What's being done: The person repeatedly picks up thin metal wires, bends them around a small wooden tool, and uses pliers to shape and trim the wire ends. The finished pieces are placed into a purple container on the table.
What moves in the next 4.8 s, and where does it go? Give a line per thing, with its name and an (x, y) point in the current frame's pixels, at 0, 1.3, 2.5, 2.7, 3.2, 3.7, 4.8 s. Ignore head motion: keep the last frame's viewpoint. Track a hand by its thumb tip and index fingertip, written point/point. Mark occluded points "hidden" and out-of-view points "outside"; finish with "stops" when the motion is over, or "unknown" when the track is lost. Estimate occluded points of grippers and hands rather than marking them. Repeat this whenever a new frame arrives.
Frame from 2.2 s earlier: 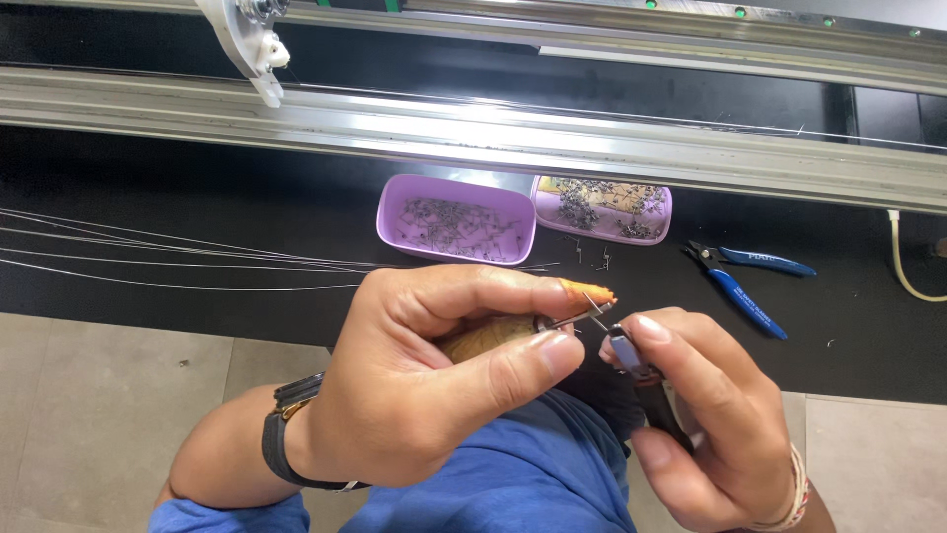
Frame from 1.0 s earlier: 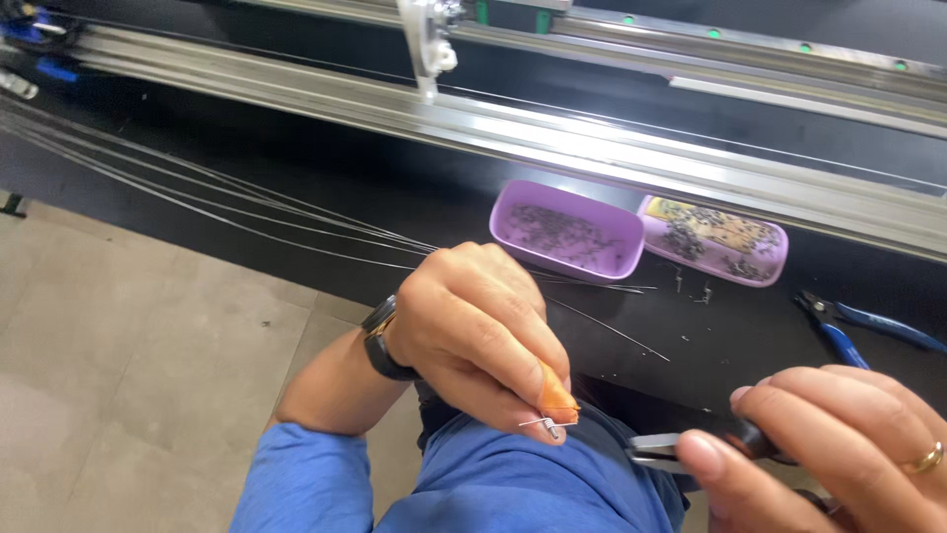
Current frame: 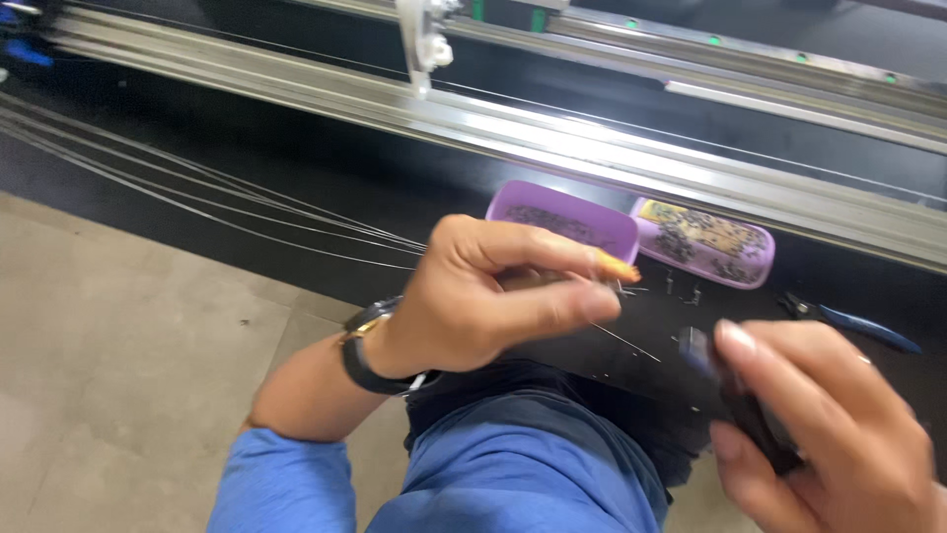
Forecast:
wooden-handled tool with metal tip: (530, 278) (511, 248) (547, 317) (553, 322) (638, 386) (644, 378) (581, 339)
black-handled flat-nose pliers: (722, 376) (696, 311) (662, 296) (658, 302) (863, 402) (807, 450) (715, 402)
small bent wire piece: (669, 283) hidden hidden hidden (754, 365) (729, 365) (683, 338)
left hand: (611, 310)/(624, 276) (534, 240)/(551, 187) (580, 317)/(602, 271) (590, 325)/(611, 280) (703, 401)/(729, 354) (700, 388)/(723, 351) (646, 367)/(668, 330)
right hand: (723, 423)/(731, 335) (702, 323)/(687, 305) (675, 305)/(651, 283) (678, 310)/(648, 288) (758, 379)/(822, 376) (725, 388)/(778, 406) (749, 458)/(698, 359)

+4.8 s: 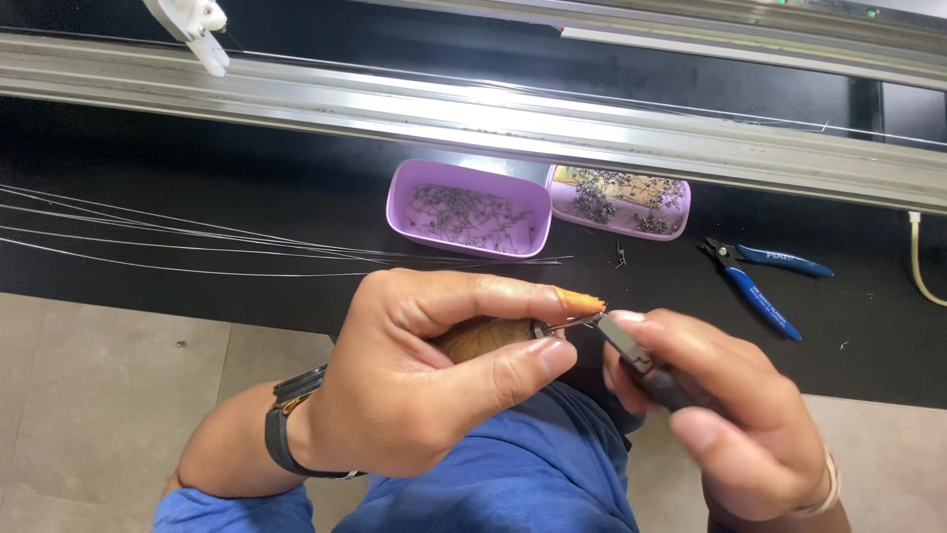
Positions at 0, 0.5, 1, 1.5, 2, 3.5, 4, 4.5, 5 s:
wooden-handled tool with metal tip: (491, 339) (484, 344) (513, 323) (492, 354) (479, 336) (466, 465) (492, 471) (462, 360) (441, 282)
black-handled flat-nose pliers: (645, 367) (630, 367) (628, 356) (616, 366) (640, 372) (609, 429) (602, 454) (716, 275) (612, 247)
small bent wire piece: (595, 320) (593, 317) (576, 288) (587, 316) (579, 312) (465, 464) (499, 465) hidden hidden
left hand: (561, 359)/(580, 313) (561, 362)/(576, 313) (545, 340)/(567, 320) (569, 355)/(533, 254) (552, 353)/(566, 303) (471, 480)/(472, 438) (485, 479)/(496, 443) (441, 226)/(449, 211) (473, 259)/(480, 221)
right hand: (681, 421)/(626, 325) (639, 409)/(631, 328) (617, 403)/(640, 329) (609, 398)/(630, 333) (645, 422)/(641, 328) (593, 414)/(591, 427) (594, 440)/(561, 448) (703, 282)/(697, 262) (617, 264)/(614, 244)

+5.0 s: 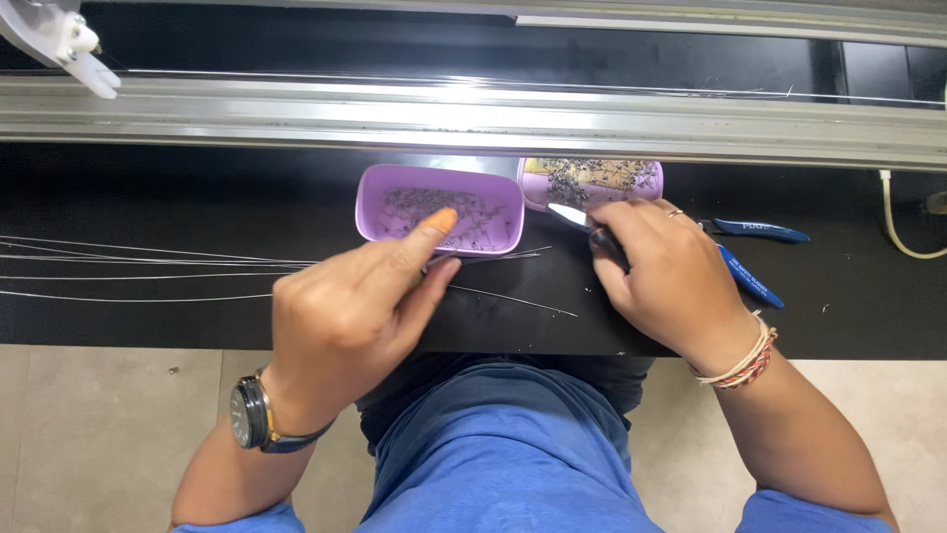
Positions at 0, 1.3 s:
wooden-handled tool with metal tip: (414, 281) (563, 322)
black-handled flat-nose pliers: (595, 228) (678, 249)
left hand: (446, 255)/(446, 216) (598, 334)/(639, 306)
right hand: (601, 245)/(596, 225) (651, 300)/(645, 259)

